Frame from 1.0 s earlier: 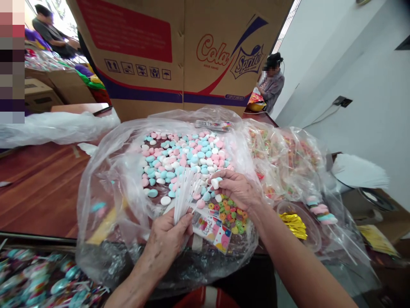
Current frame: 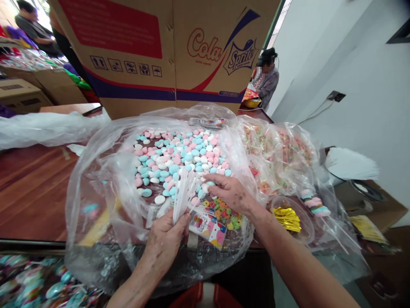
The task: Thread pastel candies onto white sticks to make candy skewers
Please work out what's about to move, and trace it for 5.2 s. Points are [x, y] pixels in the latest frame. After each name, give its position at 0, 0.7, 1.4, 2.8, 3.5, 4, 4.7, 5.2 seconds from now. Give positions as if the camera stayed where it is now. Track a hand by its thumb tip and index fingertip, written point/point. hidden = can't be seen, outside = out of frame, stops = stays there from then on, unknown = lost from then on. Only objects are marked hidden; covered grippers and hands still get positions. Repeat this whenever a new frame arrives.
bundle of white sticks: [183, 197] [184, 198] [185, 202] [189, 201] [200, 201] [191, 202] [184, 199] [184, 201]
white candy skewer stick: [195, 198] [199, 202] [198, 207] [203, 208] [213, 209] [204, 211] [198, 207] [198, 207]
yellow ring candy: hidden hidden hidden hidden [226, 190] [207, 205] [201, 200] [202, 201]
left hand: [191, 215]/[184, 230] [192, 214]/[187, 231] [193, 219]/[185, 238] [197, 217]/[195, 227] [205, 217]/[203, 231] [201, 217]/[198, 229] [195, 215]/[191, 230] [193, 215]/[191, 229]
right hand: [211, 189]/[204, 181] [214, 187]/[209, 180] [209, 199]/[203, 191] [237, 189]/[232, 187] [227, 193]/[225, 187] [214, 206]/[205, 202] [223, 172]/[219, 169] [212, 172]/[209, 170]

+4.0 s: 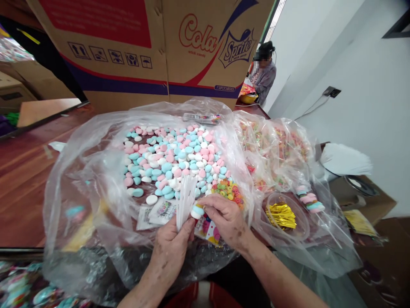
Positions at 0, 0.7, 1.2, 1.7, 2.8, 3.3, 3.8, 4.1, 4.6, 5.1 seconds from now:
bundle of white sticks: [184, 202] [176, 199] [176, 201] [176, 201] [183, 201] [179, 201] [175, 199] [178, 201] stops
white candy skewer stick: [197, 211] [192, 207] [192, 207] [191, 207] [196, 207] [194, 205] [192, 205] [194, 206] stops
left hand: [194, 217]/[191, 230] [188, 216]/[184, 231] [186, 216]/[184, 230] [186, 216]/[184, 230] [190, 217]/[185, 235] [188, 218]/[186, 230] [188, 216]/[185, 228] stops
right hand: [208, 206]/[198, 202] [218, 170]/[214, 167] [207, 170]/[204, 168] [214, 171]/[208, 170] [207, 188]/[205, 183] [206, 194]/[196, 185] [217, 195]/[206, 186] [233, 195]/[231, 199] [228, 186]/[223, 188] [224, 184]/[222, 188]

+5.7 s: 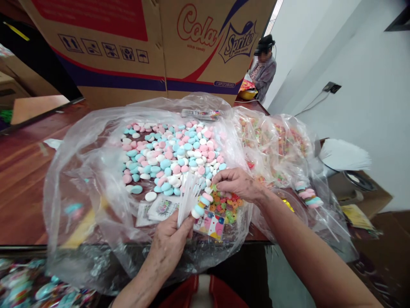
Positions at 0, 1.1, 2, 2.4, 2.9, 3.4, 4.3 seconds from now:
bundle of white sticks: [188, 198] [185, 199] stops
green ring candy: [214, 187] [208, 193] hidden hidden hidden hidden hidden
right hand: [217, 190]/[213, 189] [211, 193]/[204, 194] unknown

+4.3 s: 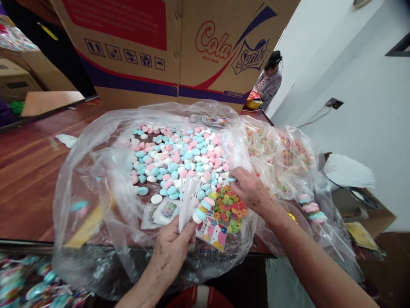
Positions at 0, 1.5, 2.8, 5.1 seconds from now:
white candy skewer stick: [203, 210] [207, 208] [206, 205] [306, 211]
pastel blue candy: [231, 180] [221, 191] [217, 189] hidden
left hand: [195, 219]/[192, 235] [197, 221]/[193, 238] [196, 220]/[192, 233] [200, 210]/[199, 223]
right hand: [234, 181]/[228, 181] [221, 197]/[216, 196] [219, 193]/[212, 186] [312, 204]/[313, 202]

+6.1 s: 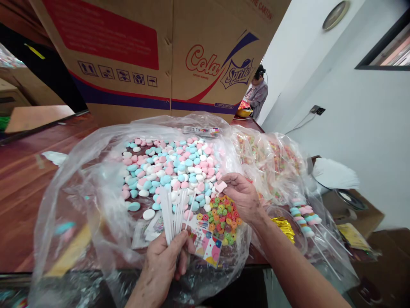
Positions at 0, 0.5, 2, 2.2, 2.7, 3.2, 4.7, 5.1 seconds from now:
bundle of white sticks: [172, 216] [172, 216] [172, 214] [170, 214] [172, 214] [184, 216] [183, 217] [180, 213]
white candy skewer stick: [190, 214] [189, 223] [189, 212] [189, 211] [190, 213] [201, 214] [194, 224] [195, 219]
left hand: [187, 229]/[190, 250] [189, 231]/[187, 236] [186, 229]/[185, 235] [186, 229]/[183, 238] [187, 229]/[185, 236] [195, 232]/[191, 247] [194, 235]/[189, 244] [194, 233]/[189, 240]
right hand: [222, 188]/[223, 181] [224, 187]/[218, 183] [210, 202]/[207, 201] [200, 208]/[196, 209] [201, 204]/[198, 198] [213, 194]/[207, 189] [202, 221]/[191, 209] [227, 202]/[225, 205]

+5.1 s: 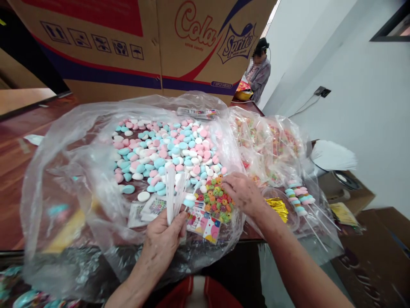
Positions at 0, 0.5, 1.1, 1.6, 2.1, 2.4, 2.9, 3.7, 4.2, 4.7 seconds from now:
bundle of white sticks: [174, 195] [177, 198] [186, 200] [186, 198] [179, 200] [174, 196] stops
white candy skewer stick: [189, 200] [191, 202] [199, 205] [198, 205] [193, 205] [189, 202] stops
green ring candy: hidden hidden [215, 182] [211, 186] [197, 198] [194, 194] stops
left hand: [188, 212]/[183, 219] [187, 215]/[185, 224] [190, 216]/[191, 224] [190, 217]/[188, 229] [189, 215]/[186, 224] [187, 212]/[181, 223] [185, 212]/[183, 219] [186, 213]/[183, 222] stops
right hand: [222, 184]/[220, 187] [221, 193]/[215, 192] [215, 186]/[214, 183] [216, 189]/[211, 182] [209, 193]/[201, 183] [214, 172]/[209, 173] [209, 175]/[206, 175] [211, 180]/[206, 176] [211, 177]/[204, 175] [206, 182]/[202, 183]

